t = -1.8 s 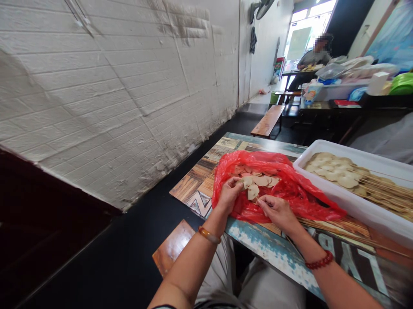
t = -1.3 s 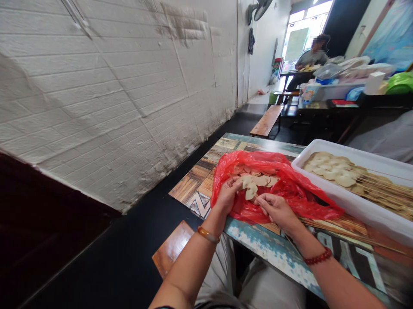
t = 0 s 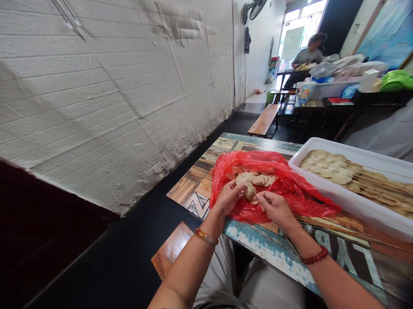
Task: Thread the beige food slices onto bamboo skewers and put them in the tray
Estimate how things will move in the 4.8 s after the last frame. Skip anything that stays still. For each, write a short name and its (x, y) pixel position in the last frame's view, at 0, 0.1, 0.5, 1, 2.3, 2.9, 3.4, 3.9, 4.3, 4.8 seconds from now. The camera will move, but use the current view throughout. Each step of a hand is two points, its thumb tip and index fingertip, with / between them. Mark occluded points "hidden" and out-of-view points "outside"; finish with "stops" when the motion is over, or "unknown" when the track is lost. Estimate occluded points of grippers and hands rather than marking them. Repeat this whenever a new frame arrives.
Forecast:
bamboo skewer: (269, 211) (269, 211) (268, 212) (263, 215) (275, 218) (280, 224) (279, 228) (273, 226) (275, 223) (276, 224)
beige food slice: (250, 191) (250, 192) (248, 188) (240, 183) (284, 172) (275, 176) (269, 181) (257, 177) stops
beige food slice: hidden hidden hidden hidden (270, 228) (247, 202) (260, 181) (251, 180) stops
left hand: (245, 185)/(246, 182) (247, 187)/(248, 183) (252, 194)/(254, 193) (245, 186)/(246, 187) (276, 239)/(272, 240) (254, 204)/(250, 208) (259, 178)/(263, 180) (250, 176)/(250, 177) (254, 176)/(253, 179) (255, 178)/(253, 184)
right hand: (256, 195)/(254, 201) (257, 195)/(255, 200) (254, 194)/(253, 201) (252, 202)/(252, 207) (283, 182)/(285, 186) (278, 184)/(276, 190) (267, 191)/(264, 196) (260, 197)/(256, 201) stops

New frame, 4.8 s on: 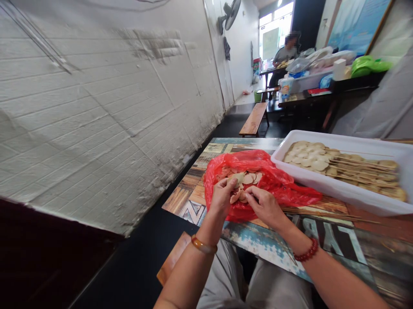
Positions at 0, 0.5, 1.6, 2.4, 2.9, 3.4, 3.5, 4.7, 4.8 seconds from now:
bamboo skewer: (261, 220) (261, 217) (267, 206) (268, 205) (269, 202) (271, 213) stops
beige food slice: (240, 179) (242, 182) (245, 177) (245, 178) (247, 177) (244, 189) (244, 191) stops
beige food slice: (236, 183) (238, 184) (242, 178) (243, 178) (244, 177) (246, 185) (247, 187) stops
beige food slice: hidden hidden (233, 195) (231, 187) (234, 183) (232, 180) (233, 180) (236, 181) (236, 181)
left hand: (237, 180)/(237, 185) (242, 184)/(242, 189) (231, 186)/(233, 189) (230, 186)/(226, 187) (236, 186)/(234, 178) (233, 184)/(230, 176) (232, 183)/(229, 176) (237, 185)/(233, 175) (237, 185)/(234, 175)
right hand: (247, 195)/(244, 199) (248, 193)/(245, 198) (252, 186)/(253, 191) (251, 187)/(252, 191) (253, 185)/(254, 189) (253, 197)/(253, 200) (253, 201)/(253, 205) stops

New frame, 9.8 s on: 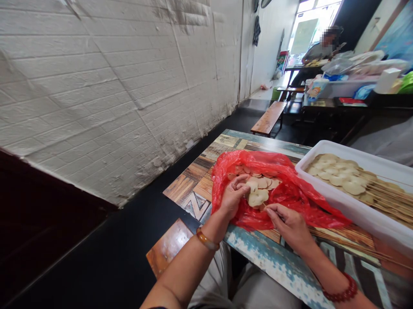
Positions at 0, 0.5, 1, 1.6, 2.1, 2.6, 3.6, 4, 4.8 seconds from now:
beige food slice: (259, 198) (258, 200) (259, 198) (259, 199) (259, 198) (258, 197) (252, 191) (253, 192) (262, 199)
beige food slice: (261, 195) (261, 196) (261, 195) (262, 196) (261, 194) (261, 194) (254, 187) (256, 189) (265, 195)
beige food slice: (252, 186) (252, 187) (254, 188) (254, 190) (255, 189) (255, 186) (249, 184) (251, 184) (260, 191)
left hand: (250, 187)/(248, 177) (251, 188)/(249, 178) (254, 190)/(251, 179) (253, 189)/(251, 177) (254, 189)/(250, 177) (252, 188)/(255, 190) (247, 184)/(250, 185) (250, 185)/(253, 188) (260, 190)/(263, 194)
right hand: (269, 211)/(264, 213) (269, 211)/(264, 214) (269, 210)/(265, 214) (269, 211)/(265, 216) (269, 210)/(265, 214) (266, 209)/(263, 214) (270, 213)/(268, 221) (269, 212)/(267, 220) (269, 206)/(268, 215)

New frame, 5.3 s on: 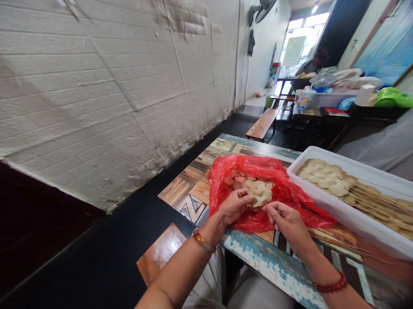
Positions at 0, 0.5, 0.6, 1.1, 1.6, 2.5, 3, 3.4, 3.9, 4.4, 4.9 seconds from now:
bamboo skewer: (283, 224) (282, 225) (282, 223) (301, 220) (295, 221) (287, 232) (284, 231) stops
beige food slice: (261, 198) (260, 198) (260, 197) (278, 191) (275, 194) (260, 204) stops
beige food slice: (265, 195) (264, 194) (264, 194) (282, 190) (279, 191) (264, 200) (262, 201) stops
beige food slice: (257, 192) (258, 188) (258, 187) (275, 183) (272, 185) (257, 196) (255, 197) stops
beige food slice: hidden hidden hidden (243, 190) (244, 188) (248, 185) (243, 185) (238, 180) (239, 181) (241, 181) (242, 183)
left hand: (254, 197)/(256, 195) (248, 191)/(253, 189) (243, 186)/(249, 186) (242, 190)/(246, 187) (238, 190)/(241, 185) (245, 187)/(243, 184) (241, 185)/(239, 182) (235, 183)/(230, 179) (236, 184)/(231, 179) (239, 184)/(234, 180) (241, 185)/(237, 180)
right hand: (267, 207)/(264, 213) (265, 208)/(262, 210) (267, 207)/(263, 209) (282, 203)/(279, 204) (282, 205)/(277, 207) (268, 211)/(264, 217) (265, 213)/(264, 219) stops

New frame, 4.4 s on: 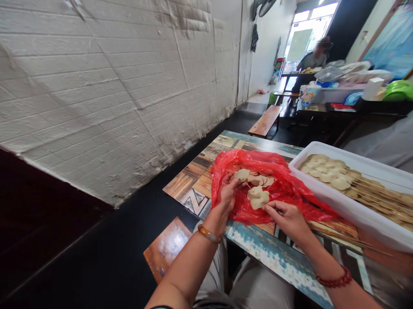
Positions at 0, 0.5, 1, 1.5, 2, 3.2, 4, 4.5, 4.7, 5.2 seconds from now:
left hand: (240, 178)/(236, 174) (242, 179)/(238, 174) (242, 178)/(241, 176) (243, 179)/(241, 177) (239, 178)/(237, 175) (242, 179)/(242, 179) (244, 180)/(243, 179) (245, 179)/(248, 180) stops

